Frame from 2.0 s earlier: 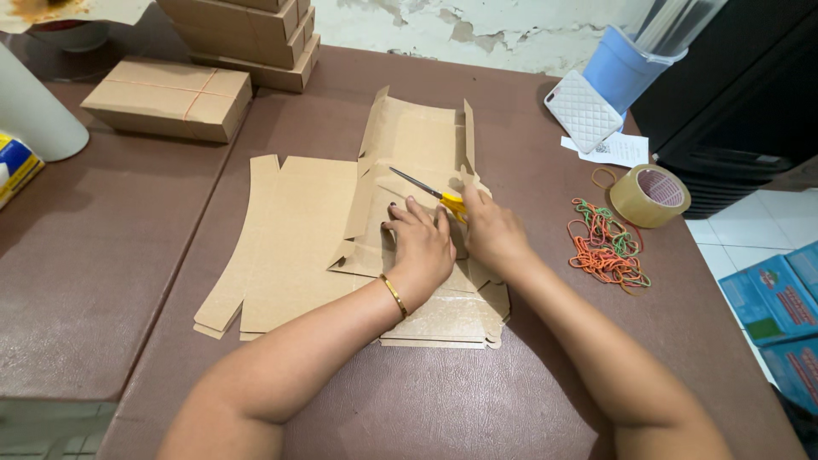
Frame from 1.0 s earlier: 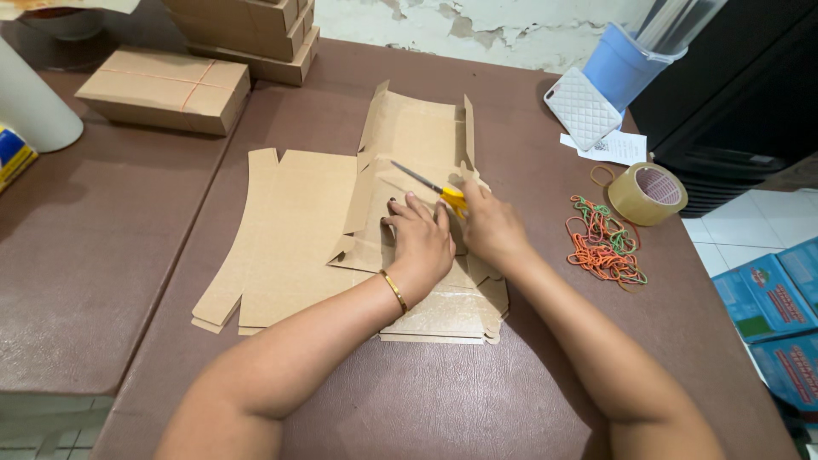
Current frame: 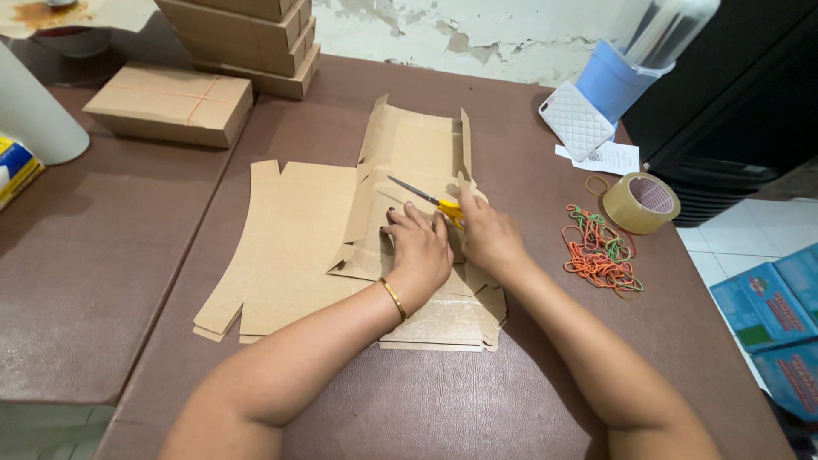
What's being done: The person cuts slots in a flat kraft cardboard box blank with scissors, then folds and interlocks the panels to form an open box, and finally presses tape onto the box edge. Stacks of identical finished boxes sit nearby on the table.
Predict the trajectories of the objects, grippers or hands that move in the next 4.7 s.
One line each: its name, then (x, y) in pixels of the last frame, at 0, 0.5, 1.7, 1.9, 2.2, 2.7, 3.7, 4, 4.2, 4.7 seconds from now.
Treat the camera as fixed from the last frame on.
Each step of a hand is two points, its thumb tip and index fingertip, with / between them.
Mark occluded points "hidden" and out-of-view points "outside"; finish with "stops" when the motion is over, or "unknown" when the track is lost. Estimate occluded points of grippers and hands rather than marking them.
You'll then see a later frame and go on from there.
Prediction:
right hand: (465, 225)/(459, 190) (465, 229)/(466, 204) (465, 223)/(466, 208) (465, 223)/(467, 208) (465, 221)/(465, 207) (466, 222)/(464, 206) (464, 216)/(462, 197) (469, 216)/(465, 198) (464, 217)/(459, 192) (476, 216)/(469, 201)

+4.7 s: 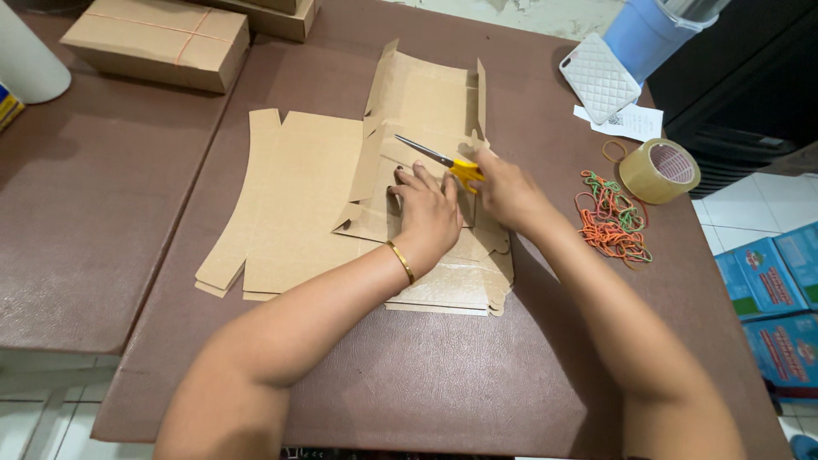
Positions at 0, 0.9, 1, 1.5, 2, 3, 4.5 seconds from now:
yellow-handled scissors: (454, 165) (455, 183) (457, 184) (457, 181) (455, 189) (462, 191) (459, 174)
left hand: (453, 209)/(445, 171) (450, 210)/(441, 181) (452, 218)/(443, 182) (456, 237)/(450, 192) (455, 237)/(448, 196) (456, 236)/(448, 193) (460, 234)/(455, 187)
right hand: (487, 179)/(480, 162) (481, 200)/(485, 188) (478, 198)/(486, 187) (478, 198)/(485, 188) (482, 206)/(485, 195) (488, 207)/(495, 199) (487, 196)/(488, 183)

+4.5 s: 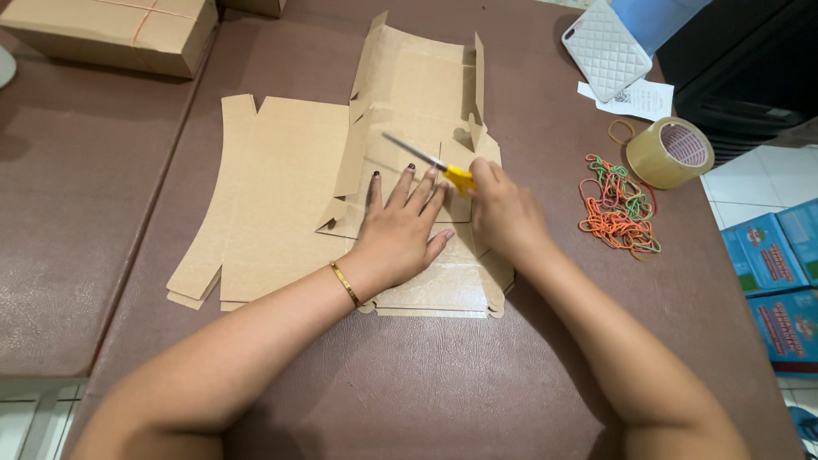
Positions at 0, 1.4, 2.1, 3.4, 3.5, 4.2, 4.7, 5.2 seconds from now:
yellow-handled scissors: (446, 170) (444, 180) (442, 198) (440, 196) (440, 194) (441, 182) (443, 189) (442, 198)
right hand: (475, 193)/(477, 179) (472, 199)/(479, 188) (476, 211)/(476, 199) (465, 212)/(473, 201) (466, 212)/(475, 202) (466, 202)/(474, 191) (470, 210)/(477, 198) (470, 214)/(477, 203)

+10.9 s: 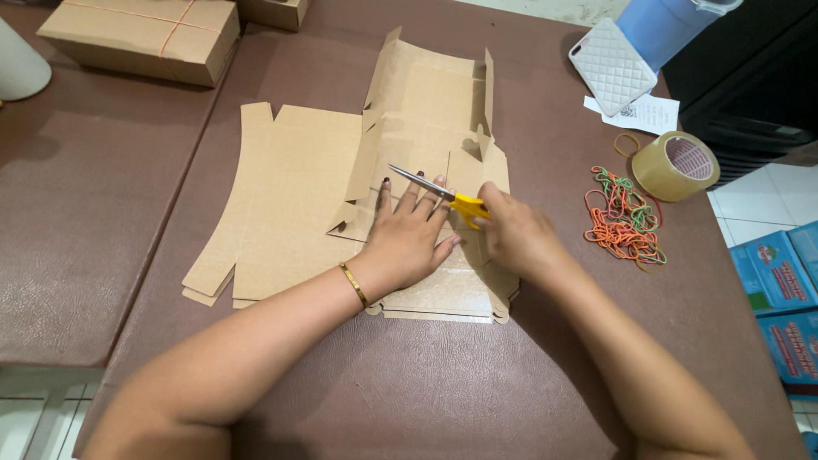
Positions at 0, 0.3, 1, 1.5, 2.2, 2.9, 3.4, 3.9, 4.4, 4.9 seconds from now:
yellow-handled scissors: (455, 198) (453, 183) (455, 195) (456, 192) (457, 182) (457, 195) (455, 194) (454, 193) (533, 132) (547, 200)
left hand: (455, 241)/(448, 192) (454, 240)/(449, 191) (454, 241)/(446, 195) (455, 241)/(447, 197) (456, 240)/(450, 192) (456, 242)/(448, 196) (456, 242)/(446, 196) (455, 242)/(445, 199) (458, 240)/(459, 188) (467, 254)/(457, 199)
right hand: (486, 220)/(487, 204) (478, 202)/(487, 191) (483, 217)/(489, 204) (483, 214)/(490, 200) (480, 206)/(489, 191) (485, 217)/(493, 204) (484, 217)/(490, 201) (487, 215)/(491, 200) (536, 165)/(555, 155) (536, 230)/(561, 232)

